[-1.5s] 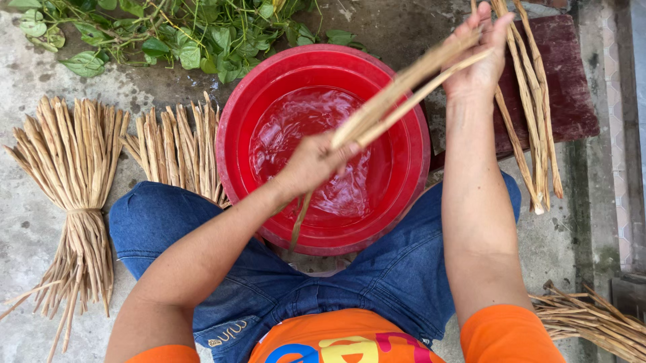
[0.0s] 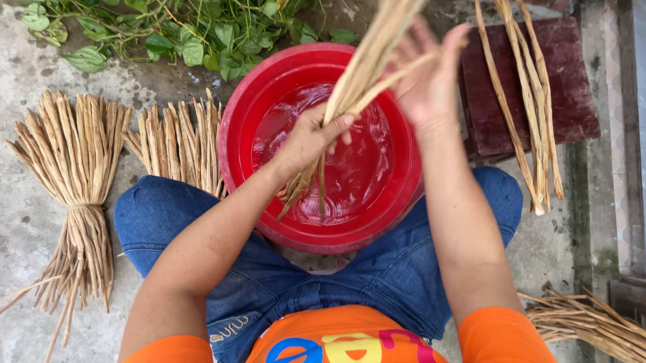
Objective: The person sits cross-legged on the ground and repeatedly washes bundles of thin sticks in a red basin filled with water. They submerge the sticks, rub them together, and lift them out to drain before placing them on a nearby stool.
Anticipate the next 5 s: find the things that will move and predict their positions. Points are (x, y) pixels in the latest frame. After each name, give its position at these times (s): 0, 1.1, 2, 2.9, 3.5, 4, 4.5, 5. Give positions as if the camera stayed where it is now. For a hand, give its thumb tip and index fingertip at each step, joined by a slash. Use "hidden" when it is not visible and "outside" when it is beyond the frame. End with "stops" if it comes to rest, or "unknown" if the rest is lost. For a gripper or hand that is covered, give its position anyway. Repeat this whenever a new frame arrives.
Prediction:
bundle of thin tan sticks: (355, 83) (400, 81) (358, 81) (269, 58) (300, 66) (308, 68) (313, 67) (294, 64)
left hand: (351, 120)/(356, 117) (360, 145)/(365, 134) (357, 130)/(367, 128) (295, 53)/(285, 29) (321, 71)/(327, 69) (317, 70)/(323, 51) (323, 72)/(328, 55) (326, 73)/(324, 53)
right hand: (469, 23)/(407, 22) (429, 35)/(421, 25) (350, 84)/(339, 51) (360, 81)/(331, 88) (321, 108)/(316, 111) (324, 106)/(315, 111) (327, 108)/(317, 125) (356, 92)/(328, 95)

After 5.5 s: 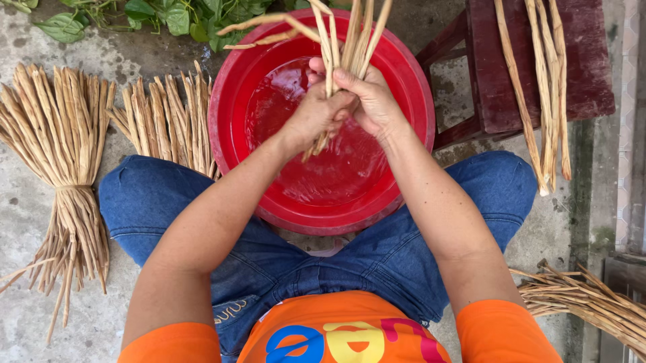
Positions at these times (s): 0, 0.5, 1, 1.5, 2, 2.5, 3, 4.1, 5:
bundle of thin tan sticks: (341, 55) (315, 57) (299, 49) (346, 63) (346, 66) (322, 75) (320, 83) (358, 146) (326, 104)
left hand: (357, 92)/(351, 103) (330, 89)/(333, 80) (318, 61)/(321, 60) (356, 99)/(352, 111) (354, 114)/(351, 125) (338, 113)/(343, 130) (298, 147)/(297, 143) (341, 175)/(319, 175) (312, 135)/(315, 133)
right hand: (339, 66)/(329, 43) (336, 75)/(339, 58) (316, 92)/(322, 79) (337, 72)/(328, 61) (340, 66)/(333, 65) (312, 85)/(311, 80) (347, 128)/(356, 124) (392, 107)/(380, 110) (398, 88)/(350, 82)

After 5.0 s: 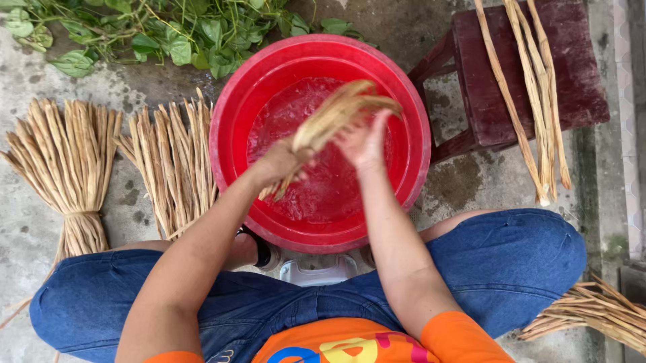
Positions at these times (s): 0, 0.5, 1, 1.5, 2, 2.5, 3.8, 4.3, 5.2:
bundle of thin tan sticks: (325, 123) (341, 141) (308, 145) (289, 132) (343, 157) (295, 115) (311, 116) (310, 136) (366, 157)
left hand: (312, 154)/(315, 151) (330, 168)/(321, 170) (307, 191)/(295, 175) (307, 182)/(302, 184) (340, 204)/(327, 201) (301, 145)/(301, 152) (286, 155)/(274, 153) (305, 192)/(304, 187) (364, 209)/(345, 203)
right hand: (393, 104)/(347, 100) (389, 109)/(367, 115) (297, 174)/(304, 160) (320, 157)/(343, 154) (330, 127)/(322, 131) (297, 111)/(280, 112) (383, 132)/(375, 135) (338, 157)/(346, 145) (358, 117)/(342, 120)

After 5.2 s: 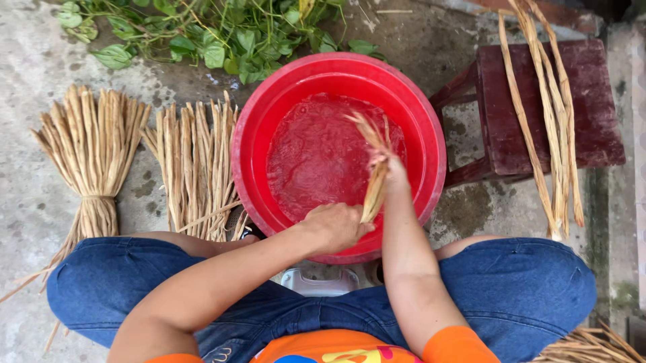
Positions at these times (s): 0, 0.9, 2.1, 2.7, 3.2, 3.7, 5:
bundle of thin tan sticks: (378, 173) (361, 162) (362, 162) (339, 101) (332, 133) (311, 151) (322, 101)
left hand: (373, 223)/(353, 216) (333, 187)/(325, 184) (363, 203)/(352, 207) (312, 151)/(304, 145) (299, 172)/(296, 167) (326, 224)/(321, 212) (342, 81)/(330, 68)
right hand: (374, 134)/(358, 136) (398, 140)/(377, 142) (343, 151)/(337, 152) (381, 127)/(368, 131) (398, 165)/(403, 165) (317, 190)/(339, 188) (413, 125)/(393, 116)

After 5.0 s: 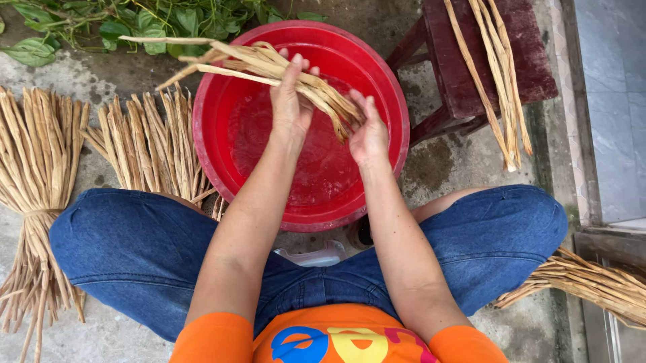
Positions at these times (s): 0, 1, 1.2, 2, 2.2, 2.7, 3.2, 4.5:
bundle of thin tan sticks: (281, 73) (365, 9) (528, 35) (482, 35) stops
left hand: (297, 52)/(283, 42) outside unknown
right hand: (373, 92)/(352, 87) (441, 99)/(438, 83) (508, 97)/(518, 86) (503, 107)/(536, 82) (513, 76)/(535, 53) (480, 72)/(484, 50) (463, 81)/(462, 61) (437, 71)/(434, 49)

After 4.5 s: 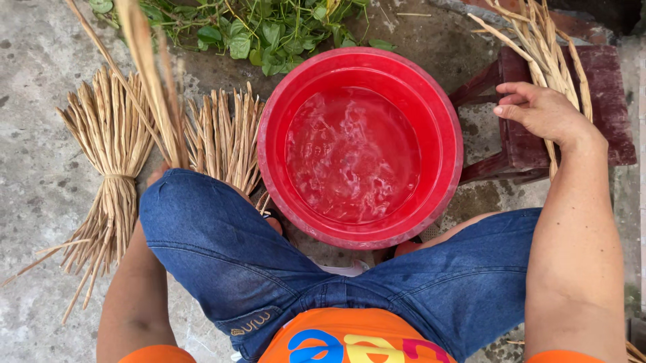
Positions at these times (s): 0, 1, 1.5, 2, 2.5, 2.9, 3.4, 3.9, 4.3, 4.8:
bundle of thin tan sticks: (151, 81) (250, 53) (356, 125) (346, 132) (356, 149) (339, 154) (344, 155) (395, 169) (389, 121) (373, 114)
left hand: (183, 157)/(179, 143) (321, 113)/(323, 108) (344, 122)/(338, 105) (358, 185)/(339, 181) (339, 181)/(329, 183) (345, 184)/(335, 186) (341, 193)/(335, 190) (358, 210)/(362, 205) (360, 121)/(360, 118) (370, 100)/(390, 113)
right hand: (499, 113)/(501, 91) (343, 158)/(350, 102) (342, 175)/(359, 151) (338, 190)/(336, 191) (332, 211)/(341, 194) (315, 201)/(315, 193) (336, 173)/(339, 171) (395, 138)/(388, 141) (385, 99)/(378, 108) (379, 112)/(376, 106)

